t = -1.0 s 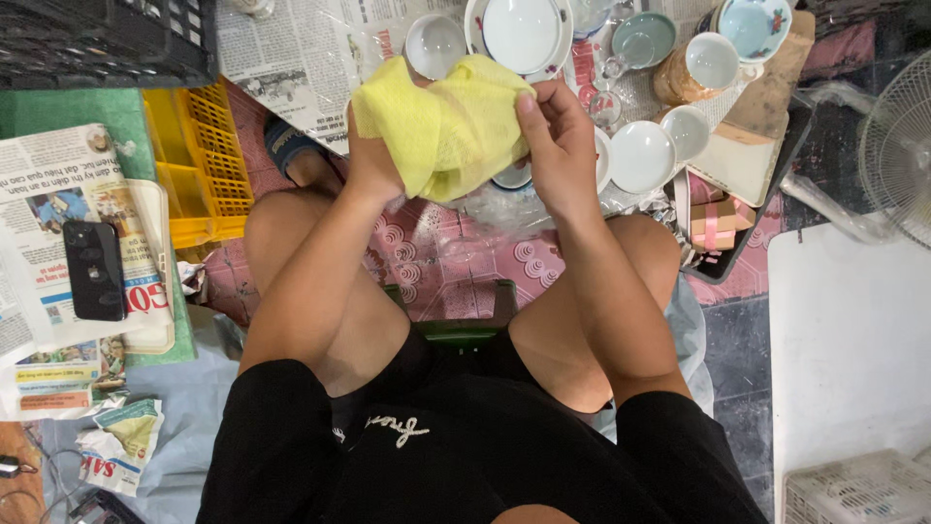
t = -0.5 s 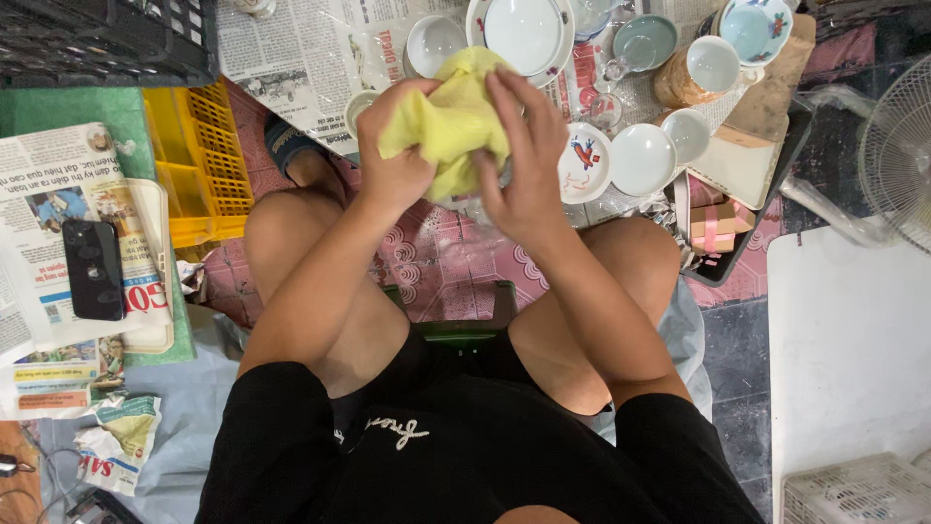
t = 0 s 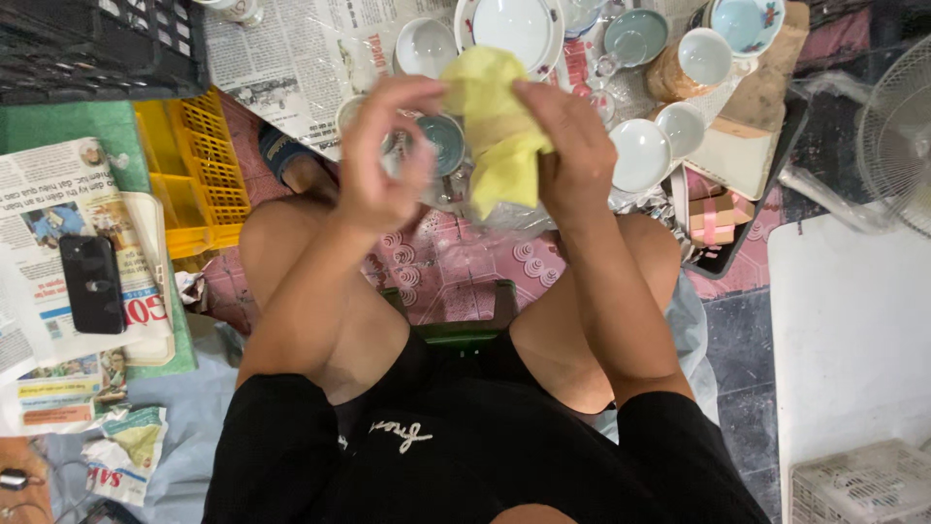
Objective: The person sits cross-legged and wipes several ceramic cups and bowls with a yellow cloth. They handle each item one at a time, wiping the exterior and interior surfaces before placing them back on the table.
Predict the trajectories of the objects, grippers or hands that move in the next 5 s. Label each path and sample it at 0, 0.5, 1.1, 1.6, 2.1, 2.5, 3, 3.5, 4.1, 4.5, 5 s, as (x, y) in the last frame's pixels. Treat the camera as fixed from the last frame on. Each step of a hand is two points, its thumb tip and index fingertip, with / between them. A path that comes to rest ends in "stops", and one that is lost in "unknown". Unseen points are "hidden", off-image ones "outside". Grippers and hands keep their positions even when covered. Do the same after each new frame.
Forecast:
yellow cloth: (495, 125) (468, 133) (473, 138) (466, 141) (464, 143) (466, 141) (477, 152) (484, 143) (484, 146) (481, 147) (473, 141)
brown patterned ceramic cup: (502, 116) (468, 146) (473, 145) (469, 152) (465, 160) (471, 157) (478, 155) (486, 153) (482, 154) stops
left hand: (448, 150)/(442, 81) (445, 135)/(446, 100) (453, 148)/(457, 104) (455, 133)/(444, 110) (453, 144)/(441, 116) (472, 164)/(473, 98) (466, 168)/(475, 129) (477, 154)/(465, 110) (474, 151)/(454, 130) (471, 146)/(457, 118) (455, 142)/(428, 136)
right hand: (546, 127)/(524, 83) (495, 150)/(500, 99) (509, 141)/(490, 104) (486, 150)/(486, 111) (480, 154)/(482, 109) (488, 148)/(480, 135) (492, 145)/(502, 133) (501, 133)/(526, 123) (487, 146)/(497, 96) (489, 143)/(497, 96) (492, 152)/(494, 122)

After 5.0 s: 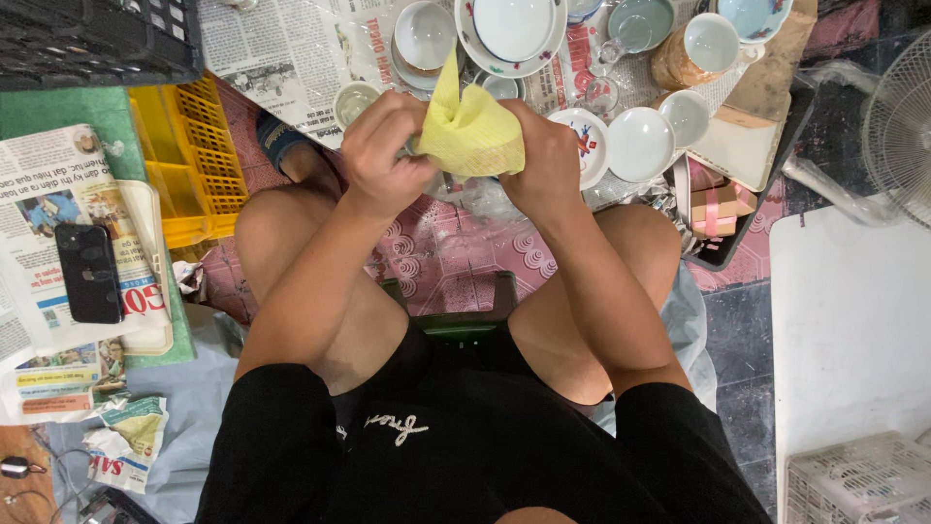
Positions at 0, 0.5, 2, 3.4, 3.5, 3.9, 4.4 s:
yellow cloth: (470, 128) (474, 130) (461, 117) (500, 134) (502, 127) (513, 102) (512, 142)
brown patterned ceramic cup: (474, 143) (475, 144) hidden (506, 120) (507, 116) (510, 98) (522, 138)
left hand: (452, 130)/(423, 124) (465, 128)/(452, 97) (446, 120)/(449, 90) (492, 171)/(493, 93) (483, 150)/(488, 84) (473, 126)/(477, 60) (478, 172)/(484, 108)
right hand: (490, 140)/(492, 109) (489, 130)/(495, 85) (482, 150)/(488, 79) (527, 115)/(511, 85) (533, 112)/(515, 66) (549, 94)/(553, 31) (549, 126)/(550, 86)

